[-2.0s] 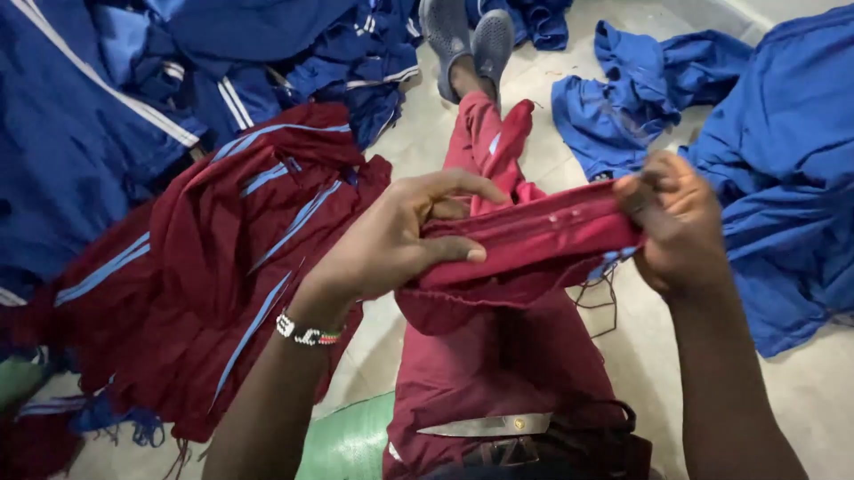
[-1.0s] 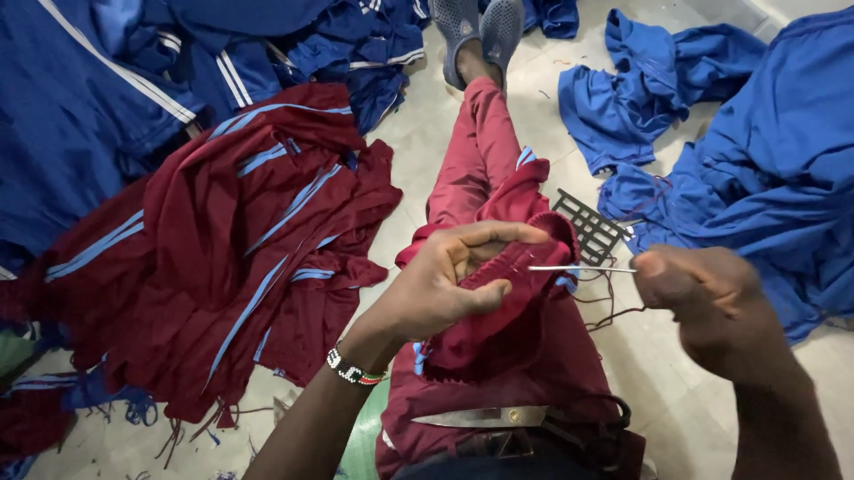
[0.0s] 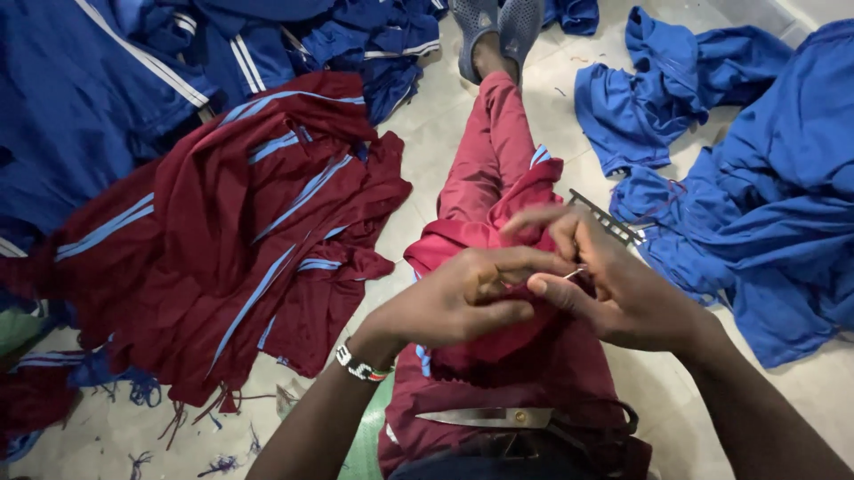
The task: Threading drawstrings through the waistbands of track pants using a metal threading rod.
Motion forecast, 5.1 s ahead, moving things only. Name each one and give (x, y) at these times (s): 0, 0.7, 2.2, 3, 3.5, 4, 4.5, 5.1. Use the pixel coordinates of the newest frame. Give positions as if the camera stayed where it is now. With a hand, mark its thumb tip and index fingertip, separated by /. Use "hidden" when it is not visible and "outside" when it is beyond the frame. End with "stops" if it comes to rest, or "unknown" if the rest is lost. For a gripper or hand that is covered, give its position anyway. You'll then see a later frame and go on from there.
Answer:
maroon track pants with light blue stripes: (494, 260) (500, 254) (520, 270) (530, 264) (544, 263) (552, 262) (569, 255) (529, 254)
left hand: (534, 306)/(571, 271) (511, 293)/(512, 277) (492, 275)/(520, 254) (516, 266)/(486, 304) (529, 255)/(535, 235) (519, 274)/(572, 228) (554, 240)/(545, 234) (559, 262)/(562, 247)
right hand: (536, 279)/(572, 271) (516, 276)/(517, 273) (561, 236)/(577, 249) (668, 235)/(653, 259) (589, 235)/(608, 232) (577, 236)/(583, 232) (629, 215)/(629, 223) (526, 284)/(536, 233)

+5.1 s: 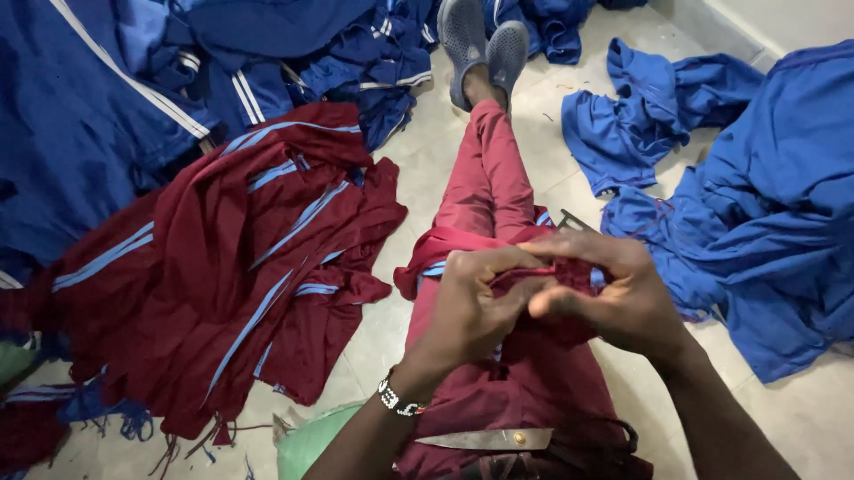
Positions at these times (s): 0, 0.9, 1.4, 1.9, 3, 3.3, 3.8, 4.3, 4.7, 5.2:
maroon track pants with light blue stripes: (520, 273) (546, 286) (499, 266) (545, 270) (511, 270) (531, 276) (523, 265) (529, 272) (545, 286) (534, 269)
left hand: (549, 281)/(552, 267) (539, 292)/(535, 288) (538, 286)/(521, 317) (520, 267)/(478, 314) (535, 289)/(531, 293) (457, 281)/(490, 257) (511, 277)/(526, 263) (535, 289)/(537, 278) (554, 275)/(536, 310) (549, 269)/(525, 310)
right hand: (519, 303)/(526, 254) (575, 273)/(585, 272) (529, 240)/(536, 274) (673, 223)/(676, 246) (512, 296)/(505, 227) (583, 236)/(589, 235) (518, 283)/(520, 250) (547, 259)/(565, 262) (675, 234)/(539, 270) (568, 299)/(600, 298)

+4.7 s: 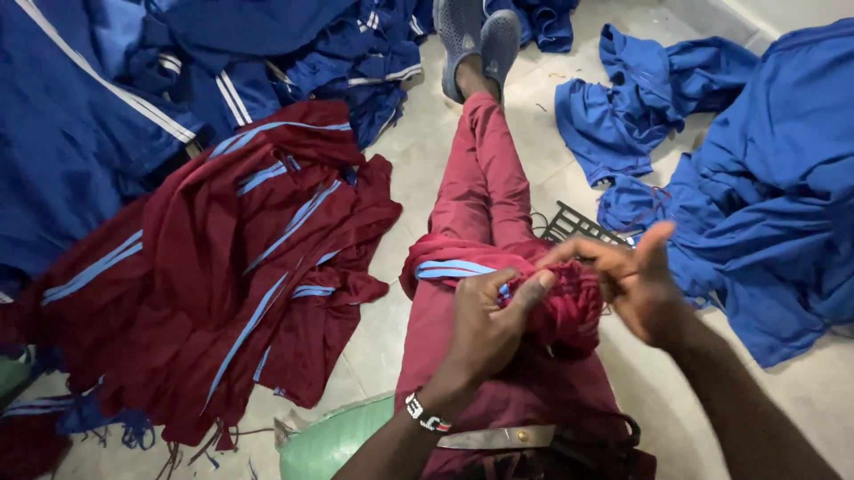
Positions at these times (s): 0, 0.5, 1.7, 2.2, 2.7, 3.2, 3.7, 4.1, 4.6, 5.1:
maroon track pants with light blue stripes: (540, 287) (529, 268) (571, 247) (556, 269) (579, 287) (571, 294) (577, 292) (561, 294) (561, 296) (549, 283)
left hand: (548, 275)/(532, 311) (543, 270)/(520, 313) (521, 246)/(533, 199) (541, 239)/(533, 244) (570, 270)/(567, 261) (561, 269)/(554, 250) (575, 266)/(573, 252) (517, 283)/(541, 254) (545, 273)/(551, 267) (537, 248)/(532, 214)
right hand: (670, 232)/(534, 270) (564, 297)/(596, 294) (597, 206)/(600, 192) (585, 236)/(566, 205) (635, 237)/(608, 246) (569, 250)/(577, 241) (569, 238)/(575, 203) (565, 264)/(576, 249) (578, 267)/(582, 266) (570, 228)/(586, 238)

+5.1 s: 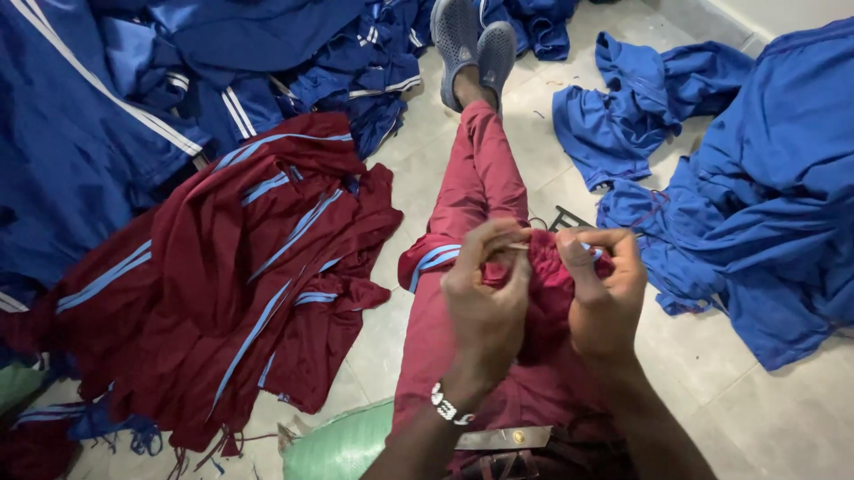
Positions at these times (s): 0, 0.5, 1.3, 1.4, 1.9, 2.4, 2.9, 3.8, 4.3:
maroon track pants with light blue stripes: (536, 287) (528, 289) (531, 282) (517, 274) (526, 274) (495, 296) (528, 281) (530, 247) (507, 204)
thin metal threading rod: (518, 245) (537, 239) (571, 216) (575, 214) (591, 202) (624, 156) hidden hidden hidden
maroon drawstring cord: hidden hidden hidden hidden (592, 281) (577, 225) hidden hidden (575, 280)
left hand: (524, 253)/(517, 220) (517, 235)/(531, 229) (534, 296)/(538, 276) (529, 294)/(516, 317) (531, 301)/(518, 331) (486, 355)/(468, 377) (481, 281)/(481, 264) (474, 250)/(476, 251) (415, 177)/(409, 206)
right hand: (556, 233)/(572, 243) (555, 236)/(536, 211) (588, 228)/(556, 252) (573, 261)/(560, 242) (628, 145)/(620, 164) (692, 65)/(688, 98) (564, 281)/(561, 249) (564, 208)/(621, 207) (566, 200)/(592, 175)

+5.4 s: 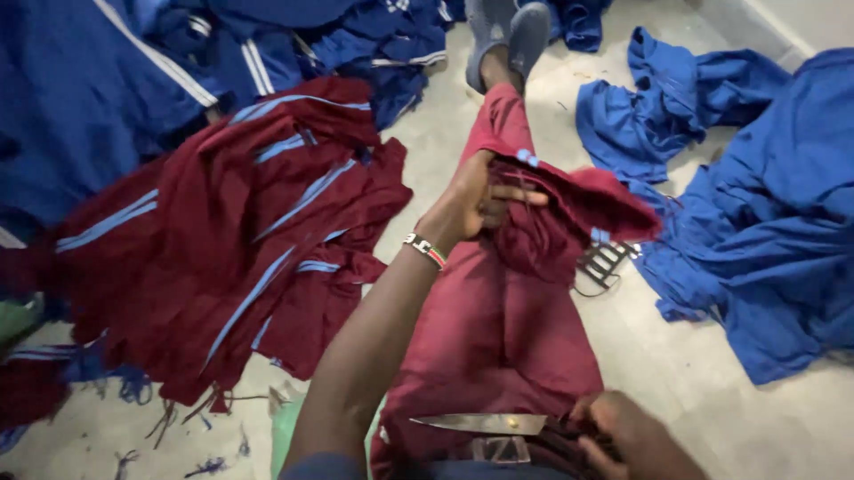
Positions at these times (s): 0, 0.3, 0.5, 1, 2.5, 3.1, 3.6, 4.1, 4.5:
maroon track pants with light blue stripes: (554, 213) (532, 206) (527, 207) (513, 203) (513, 203) (527, 187) (413, 172) (224, 148) (224, 148)
thin metal threading rod: hidden hidden hidden hidden hidden hidden (679, 336) (597, 281) (596, 316)
large metal scissors with black handles: (514, 424) (519, 431) (522, 432) (550, 335) (514, 400) stops
maroon drawstring cord: (523, 189) (517, 176) (507, 199) (478, 267) hidden (648, 327) (632, 304) (668, 235) (664, 279)
left hand: (504, 156)/(528, 182) (502, 197)/(506, 216) (482, 219)/(483, 248) (425, 275)/(426, 300) (651, 285)/(652, 292) (513, 127)/(513, 129) unknown
right hand: (585, 439)/(573, 420) (603, 474)/(576, 437) (583, 468)/(595, 453) (573, 405)/(600, 378) (608, 287)/(613, 290) (713, 309)/(723, 333) (685, 279)/(701, 300) (635, 231)/(600, 245) (634, 269)/(587, 286)

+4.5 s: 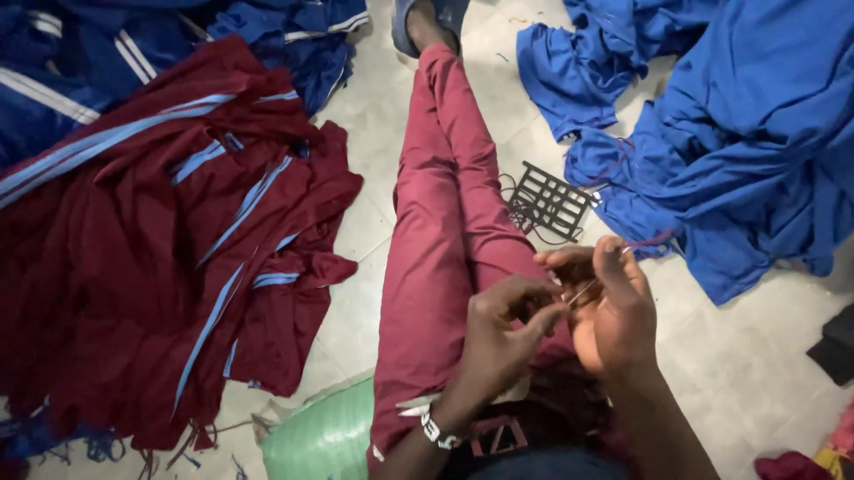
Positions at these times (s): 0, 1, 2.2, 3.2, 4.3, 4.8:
thin metal threading rod: (582, 291) (543, 331) (529, 342) hidden hidden hidden
maroon drawstring cord: (647, 243) (546, 269) (539, 277) (539, 283) (544, 293) (545, 290)
left hand: (572, 307)/(562, 293) (545, 287)/(550, 280) (533, 290)/(541, 286) (542, 301)/(547, 290) (544, 308)/(548, 297) (541, 311)/(546, 298)
right hand: (614, 237)/(568, 261) (558, 265)/(556, 262) (553, 274)/(551, 268) (552, 276)/(536, 280) (548, 296)/(539, 280) (543, 296)/(554, 286)

